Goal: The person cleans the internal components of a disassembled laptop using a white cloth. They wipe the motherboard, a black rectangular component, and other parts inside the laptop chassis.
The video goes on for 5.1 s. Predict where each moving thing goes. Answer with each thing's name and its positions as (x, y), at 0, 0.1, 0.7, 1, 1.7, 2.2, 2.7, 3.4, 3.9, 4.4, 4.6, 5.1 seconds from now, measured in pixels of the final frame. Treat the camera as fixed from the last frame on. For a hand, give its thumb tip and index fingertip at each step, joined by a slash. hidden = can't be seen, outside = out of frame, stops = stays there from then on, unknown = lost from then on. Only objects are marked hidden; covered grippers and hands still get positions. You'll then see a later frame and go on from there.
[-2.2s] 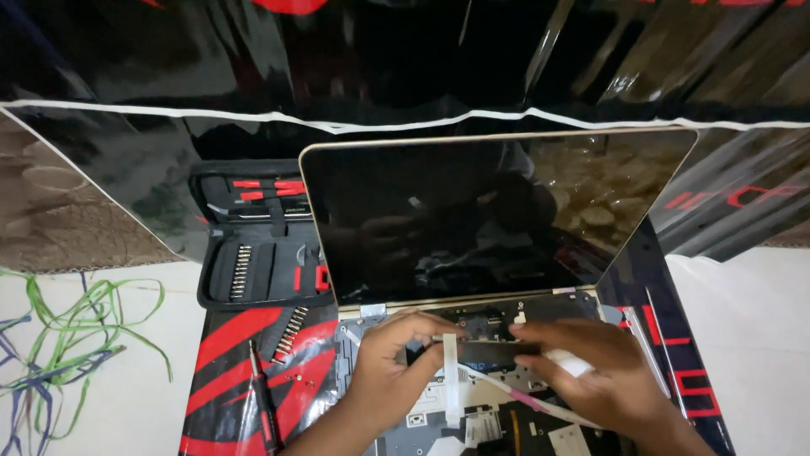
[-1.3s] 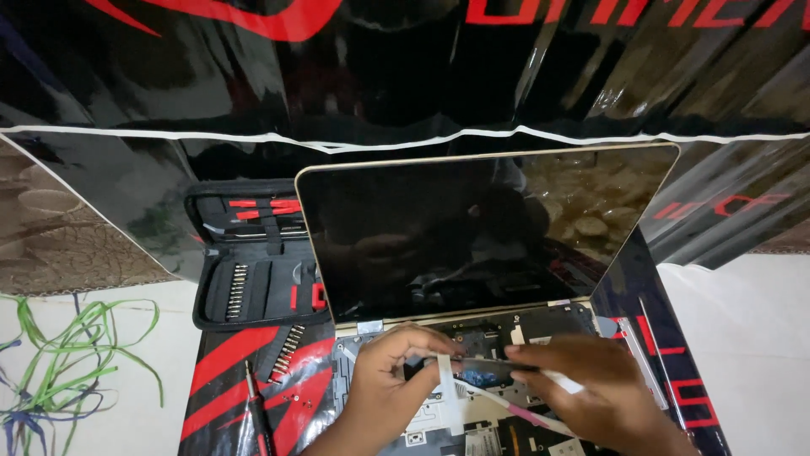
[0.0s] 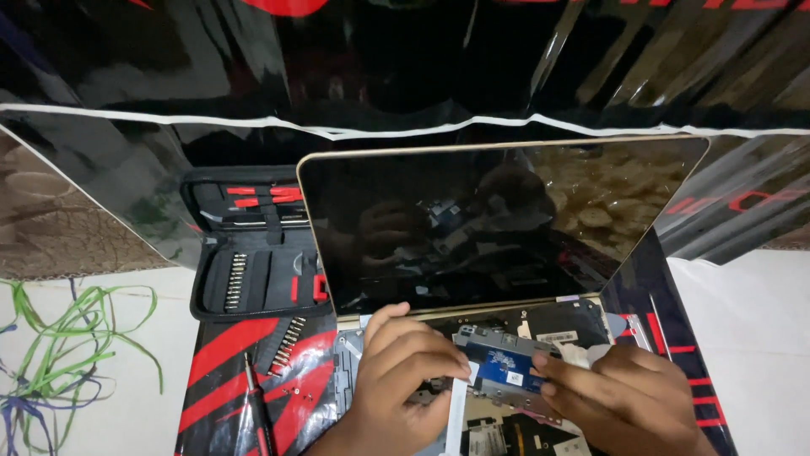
black laptop touchpad with ribbon cable: (499, 369) (499, 368) (502, 379) (500, 373) (485, 370) (457, 396) (482, 413) (441, 412) (440, 399) (440, 409) (441, 403) (433, 408)
white cloth: hidden hidden (594, 384) (590, 375) (584, 363) (541, 420) (564, 415) (506, 379) (496, 420) (504, 396) (476, 416) (497, 389)
left hand: (464, 369)/(464, 372) (458, 372)/(462, 372) (481, 380)/(477, 378) (476, 380)/(473, 373) (462, 352)/(452, 342) (418, 357)/(485, 356) (416, 361)/(512, 354) (393, 347)/(505, 349) (381, 356)/(470, 361) (349, 351)/(498, 349) (364, 342)/(497, 351) (350, 345)/(496, 347)
right hand: (550, 392)/(549, 388) (549, 391)/(548, 377) (554, 381)/(546, 369) (542, 371)/(539, 362) (592, 357)/(563, 318) (496, 382)/(464, 371) (553, 419)/(543, 369) (477, 450)/(444, 426) outside (476, 434)/(452, 411) outside/(419, 445) (473, 428)/(444, 402)

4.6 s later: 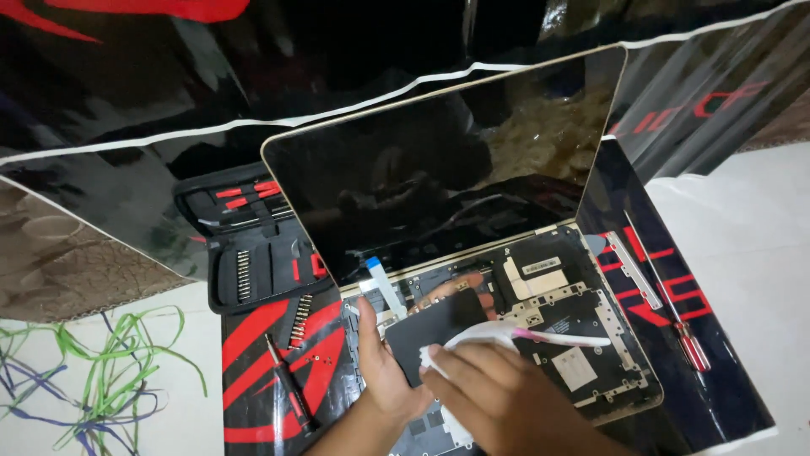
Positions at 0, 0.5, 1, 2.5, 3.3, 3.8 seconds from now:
white cloth: (468, 339) (484, 315) (471, 323) (475, 320) (477, 319) (459, 319)
left hand: (359, 295)/(477, 282) (348, 299)/(475, 278) (368, 293)/(464, 285) (347, 303)/(451, 287) stops
right hand: (437, 407)/(425, 373) (470, 352)/(440, 334) (480, 340)/(456, 314) (478, 347)/(455, 323) (491, 350)/(461, 321) (462, 341)/(454, 315)

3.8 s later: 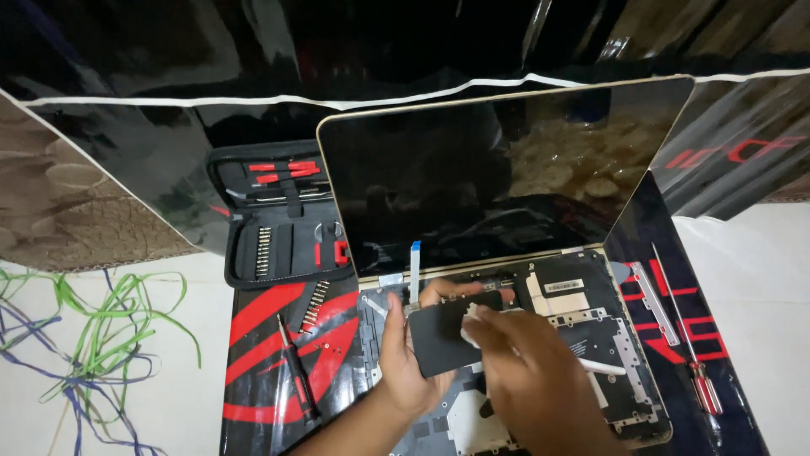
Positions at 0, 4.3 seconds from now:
black laptop touchpad with ribbon cable: (456, 333) (454, 310)
left hand: (391, 294)/(476, 293) (476, 327)/(472, 276)
right hand: (479, 347)/(474, 320) (513, 429)/(508, 385)

